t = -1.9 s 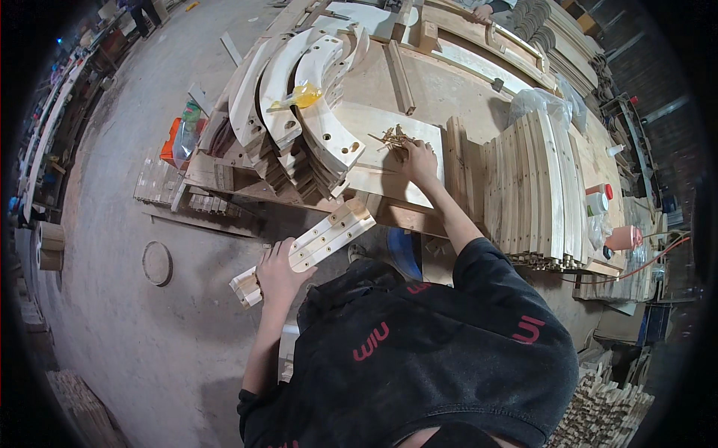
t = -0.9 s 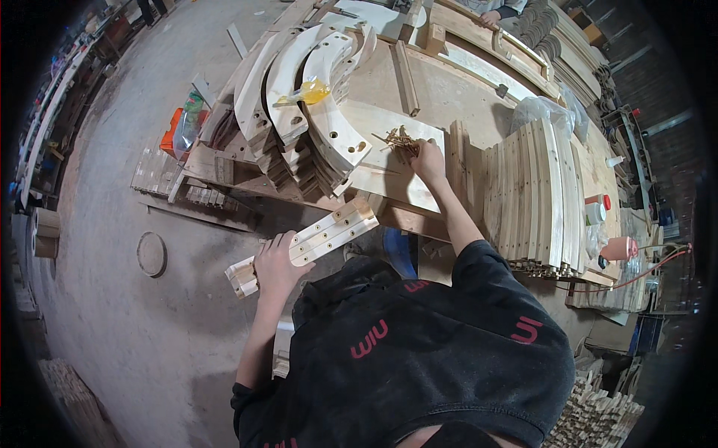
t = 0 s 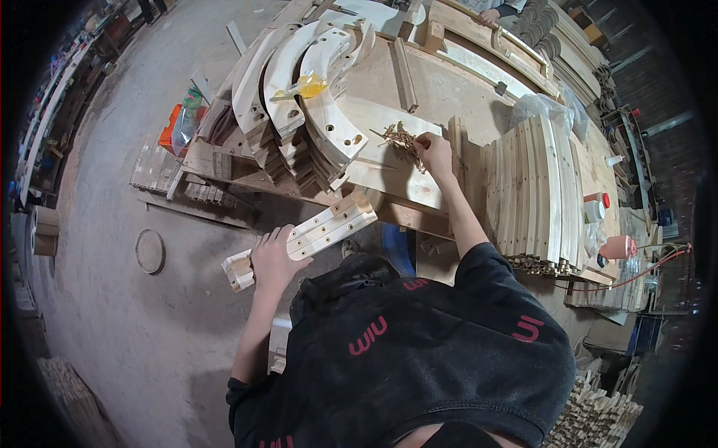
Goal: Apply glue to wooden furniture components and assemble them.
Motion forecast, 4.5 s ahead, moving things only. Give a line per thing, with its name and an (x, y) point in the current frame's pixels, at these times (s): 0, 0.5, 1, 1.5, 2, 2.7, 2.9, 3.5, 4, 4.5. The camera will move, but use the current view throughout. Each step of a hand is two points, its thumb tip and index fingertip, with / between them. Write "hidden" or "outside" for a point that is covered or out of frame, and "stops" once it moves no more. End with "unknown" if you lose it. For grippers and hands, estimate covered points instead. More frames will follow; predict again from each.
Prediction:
brass screw: (413, 142) (384, 167) (352, 205) (344, 207) (345, 207) hidden hidden hidden hidden hidden
brass screw: hidden hidden hidden hidden hidden hidden hidden hidden (343, 207) (327, 218)
right hand: (417, 144)/(419, 141) (391, 160)/(394, 158) (358, 197)/(358, 189) (351, 202)/(349, 195) (355, 209)/(353, 201) (392, 144)/(388, 138) (387, 146)/(385, 140) (400, 127)/(402, 123) (351, 201)/(349, 195) (326, 214)/(328, 205)

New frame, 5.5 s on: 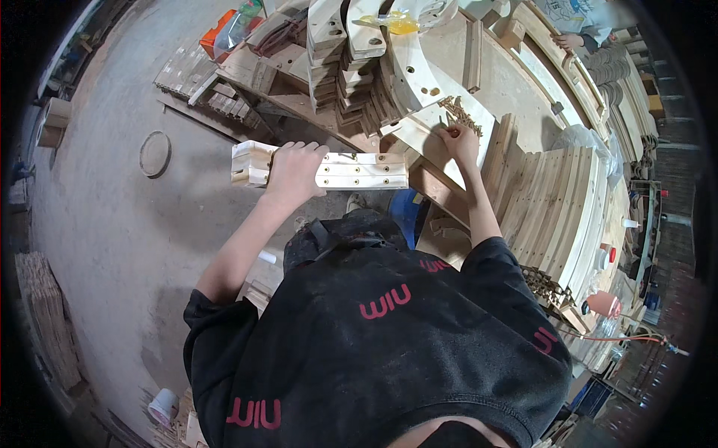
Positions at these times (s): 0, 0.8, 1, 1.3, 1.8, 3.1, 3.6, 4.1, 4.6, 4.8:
brass screw: (444, 129) (364, 156) (361, 153) (345, 149) hidden hidden hidden hidden hidden hidden
left hand: (319, 193)/(323, 156) (325, 191)/(327, 153) (323, 190)/(325, 153) (323, 188)/(322, 149) (326, 183)/(326, 136) (325, 191)/(327, 143) (333, 189)/(335, 140) (337, 186)/(334, 143) (333, 188)/(332, 141) (329, 185)/(329, 140)
right hand: (443, 131)/(447, 131) (377, 154)/(375, 145) (374, 152)/(371, 143) (354, 151)/(355, 138) (337, 162)/(335, 149) (439, 102)/(444, 83) (374, 170)/(361, 153) (348, 170)/(339, 157) (350, 174)/(342, 155) (358, 179)/(350, 166)

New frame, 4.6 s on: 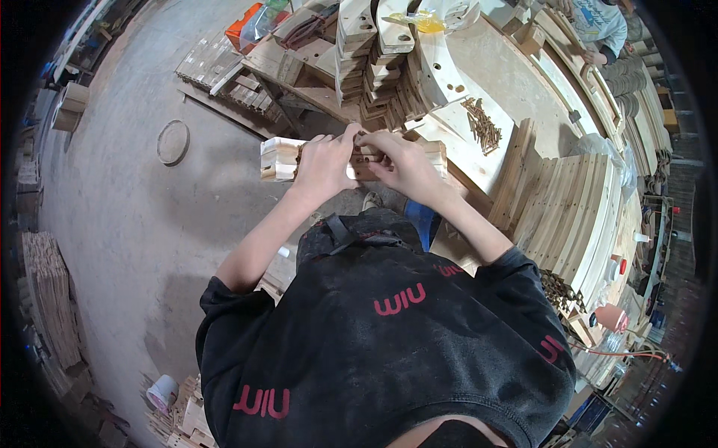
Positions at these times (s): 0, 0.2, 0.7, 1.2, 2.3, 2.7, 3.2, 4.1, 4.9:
right hand: (373, 167)/(366, 147) (380, 171)/(374, 158) (480, 104)/(494, 98) (467, 103)/(479, 88) (425, 156)/(431, 144) (425, 154)/(433, 141) (422, 147)/(427, 133) (399, 162)/(401, 130) (466, 113)/(477, 97)

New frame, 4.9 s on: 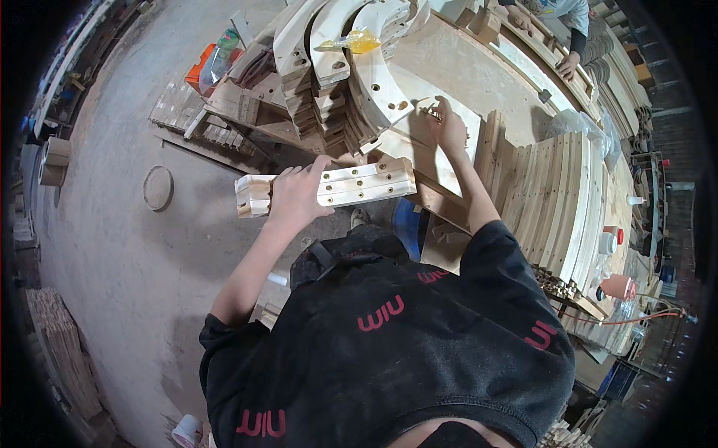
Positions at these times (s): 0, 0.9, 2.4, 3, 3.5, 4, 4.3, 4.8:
brass screw: hidden hidden hidden (424, 136) (395, 177) (391, 184) hidden hidden
right hand: (430, 117)/(439, 99) (401, 171)/(402, 159) (426, 103)/(430, 78) (429, 127)/(438, 107) (403, 174)/(408, 152) (397, 186)/(396, 164) (396, 179)/(401, 155) (388, 187)/(398, 145)

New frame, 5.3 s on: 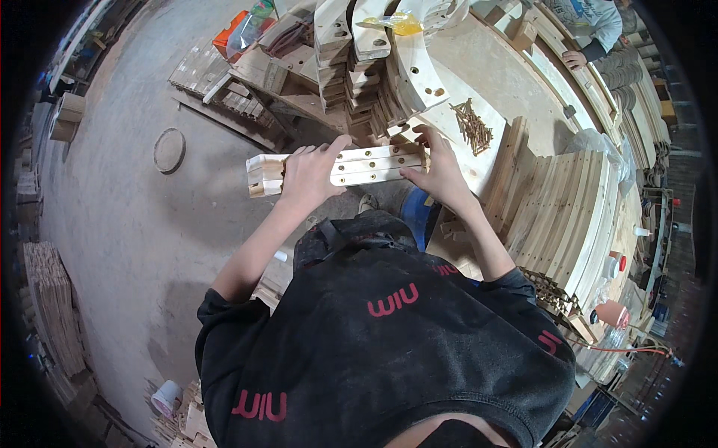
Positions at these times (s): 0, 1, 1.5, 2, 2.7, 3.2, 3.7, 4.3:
brass screw: hidden hidden hidden (446, 150) (383, 171) (394, 167) hidden hidden
right hand: (406, 168)/(419, 132) (419, 141)/(425, 124) (457, 108)/(451, 88) (459, 141)/(468, 136) (386, 175)/(395, 165) (389, 174)/(399, 161) (455, 126)/(462, 115) (459, 137)/(465, 124)

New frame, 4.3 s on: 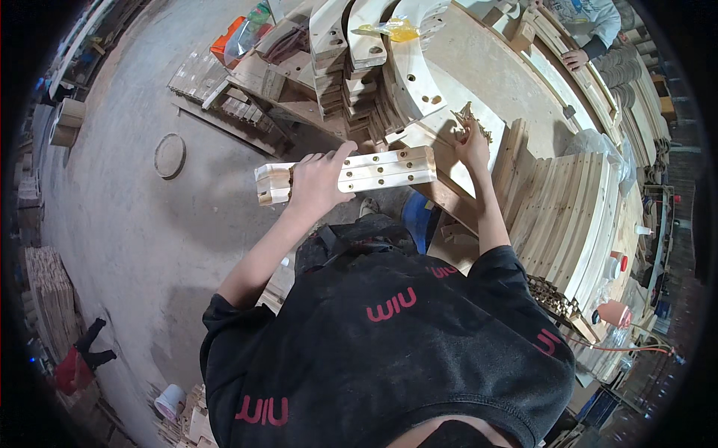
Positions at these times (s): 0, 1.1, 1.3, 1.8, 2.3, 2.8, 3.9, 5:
bundle of curved wooden pieces with holes: (346, 174) (349, 180) (349, 183) (349, 180) (342, 180) (318, 180) (259, 171) (312, 186)
left hand: (350, 193)/(352, 149) (344, 190)/(356, 151) (349, 189)/(354, 153) (349, 196)/(354, 151) (342, 195)/(346, 150) (326, 192)/(321, 156) (263, 174)/(250, 180) (302, 203)/(306, 171)
right hand: (459, 141)/(465, 127) (372, 193)/(367, 173) (357, 201)/(354, 175) (366, 191)/(362, 168) (359, 185)/(361, 159) (345, 189)/(332, 159) (297, 204)/(294, 179) (470, 109)/(481, 100)

